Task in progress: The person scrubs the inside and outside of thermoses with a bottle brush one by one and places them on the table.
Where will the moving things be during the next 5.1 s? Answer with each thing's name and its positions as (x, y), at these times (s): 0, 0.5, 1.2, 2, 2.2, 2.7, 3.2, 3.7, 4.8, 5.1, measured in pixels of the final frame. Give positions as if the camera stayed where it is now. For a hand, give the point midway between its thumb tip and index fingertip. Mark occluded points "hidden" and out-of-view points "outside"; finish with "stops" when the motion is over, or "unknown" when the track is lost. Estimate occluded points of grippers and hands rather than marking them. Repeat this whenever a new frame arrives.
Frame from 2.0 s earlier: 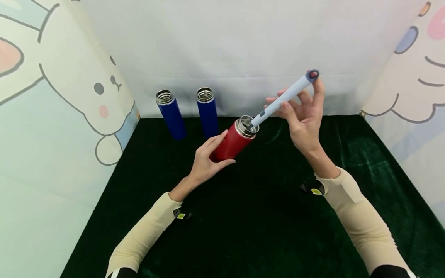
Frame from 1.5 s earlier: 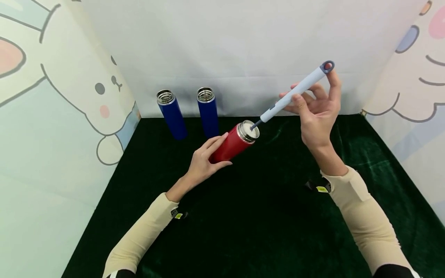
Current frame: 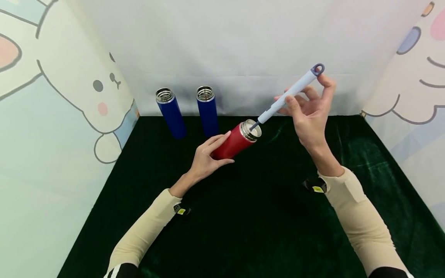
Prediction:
red thermos: (234, 143) (244, 137) (235, 141) (216, 144) (214, 139) (219, 140) (221, 146) (229, 144) (228, 141) (226, 138)
sponge bottle brush with light blue handle: (265, 116) (264, 115) (276, 112) (324, 88) (334, 84) (293, 99) (271, 95) (266, 87) (289, 87) (291, 91)
left hand: (232, 147) (243, 141) (233, 145) (214, 146) (212, 144) (217, 142) (224, 145) (227, 147) (226, 145) (223, 142)
right hand: (300, 85) (277, 102) (323, 78) unknown

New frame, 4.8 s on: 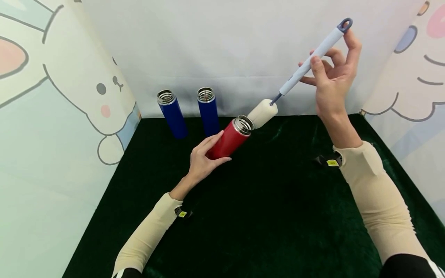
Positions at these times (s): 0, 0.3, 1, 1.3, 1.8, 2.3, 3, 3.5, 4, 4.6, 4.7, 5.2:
red thermos: (229, 141) (226, 138) (224, 136) (225, 140) (226, 134) (223, 132) (228, 131) (223, 128) (231, 140) (232, 144) stops
sponge bottle brush with light blue handle: (287, 86) (289, 89) (285, 92) (278, 89) (289, 77) (288, 82) (268, 103) (275, 136) (272, 128) (268, 111) (268, 111) (268, 115)
left hand: (226, 145) (224, 142) (223, 139) (226, 141) (224, 138) (218, 128) (218, 125) (215, 123) (224, 135) (226, 143) stops
right hand: (331, 39) (332, 40) (327, 47) (324, 49) (349, 50) (340, 63) (304, 96) (303, 117) (301, 113) (297, 104) (297, 104) (293, 110)

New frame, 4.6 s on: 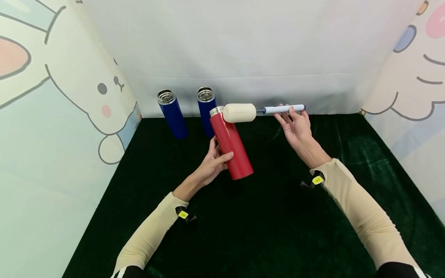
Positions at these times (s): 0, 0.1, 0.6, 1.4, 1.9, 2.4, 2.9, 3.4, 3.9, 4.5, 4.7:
red thermos: (232, 144) (231, 143) (232, 144) (226, 139) (231, 146) (229, 144) (223, 139) (226, 141) (231, 142) (227, 144) (225, 143)
sponge bottle brush with light blue handle: (267, 110) (267, 110) (267, 115) (272, 140) (264, 114) (262, 120) (271, 140) (271, 142) (263, 115) (261, 117) (263, 126)
left hand: (226, 142) (226, 142) (225, 142) (215, 137) (222, 143) (219, 141) (213, 138) (216, 140) (220, 143) stops
right hand: (296, 103) (296, 104) (292, 109) (293, 124) (286, 108) (285, 114) (293, 129) (288, 132) (282, 112) (281, 113) (282, 121)

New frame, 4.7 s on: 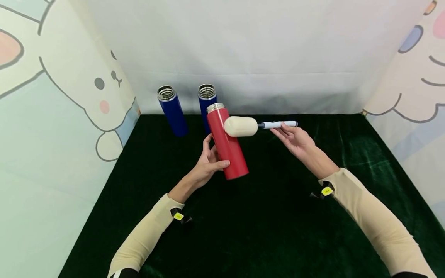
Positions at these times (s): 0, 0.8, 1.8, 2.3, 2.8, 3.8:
red thermos: (227, 142) (227, 141) (231, 147) (225, 144) (232, 143) (234, 148)
sponge bottle brush with light blue handle: (266, 125) (274, 145) (264, 116) (269, 142) (276, 141) (266, 119)
right hand: (285, 121) (291, 133) (284, 113) (287, 129) (293, 131) (285, 116)

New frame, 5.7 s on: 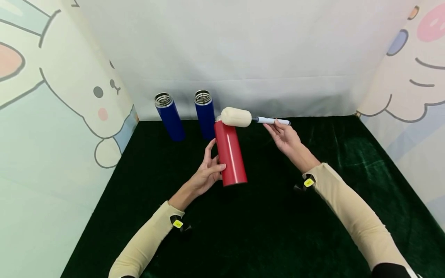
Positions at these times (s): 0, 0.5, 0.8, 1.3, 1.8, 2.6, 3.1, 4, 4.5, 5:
sponge bottle brush with light blue handle: (260, 120) (263, 145) (268, 154) (265, 135) (258, 124) (267, 146) (269, 146) (262, 120) (263, 127) (272, 135)
right hand: (277, 118) (276, 137) (280, 143) (278, 132) (274, 122) (281, 139) (283, 138) (279, 118) (286, 123) (301, 127)

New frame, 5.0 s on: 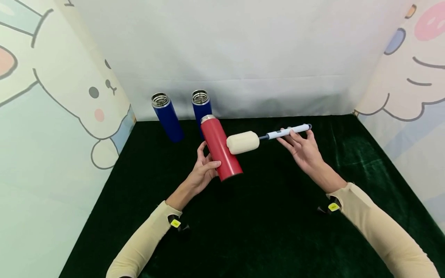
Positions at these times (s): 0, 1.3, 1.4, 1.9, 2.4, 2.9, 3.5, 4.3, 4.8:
red thermos: (220, 148) (228, 151) (229, 153) (224, 151) (218, 147) (225, 148) (224, 153) (222, 147) (224, 151)
sponge bottle brush with light blue handle: (270, 135) (265, 120) (264, 117) (266, 116) (269, 141) (271, 144) (262, 117) (269, 138) (278, 154)
right hand: (299, 127) (295, 113) (295, 111) (297, 110) (298, 130) (297, 131) (285, 114) (295, 129) (304, 136)

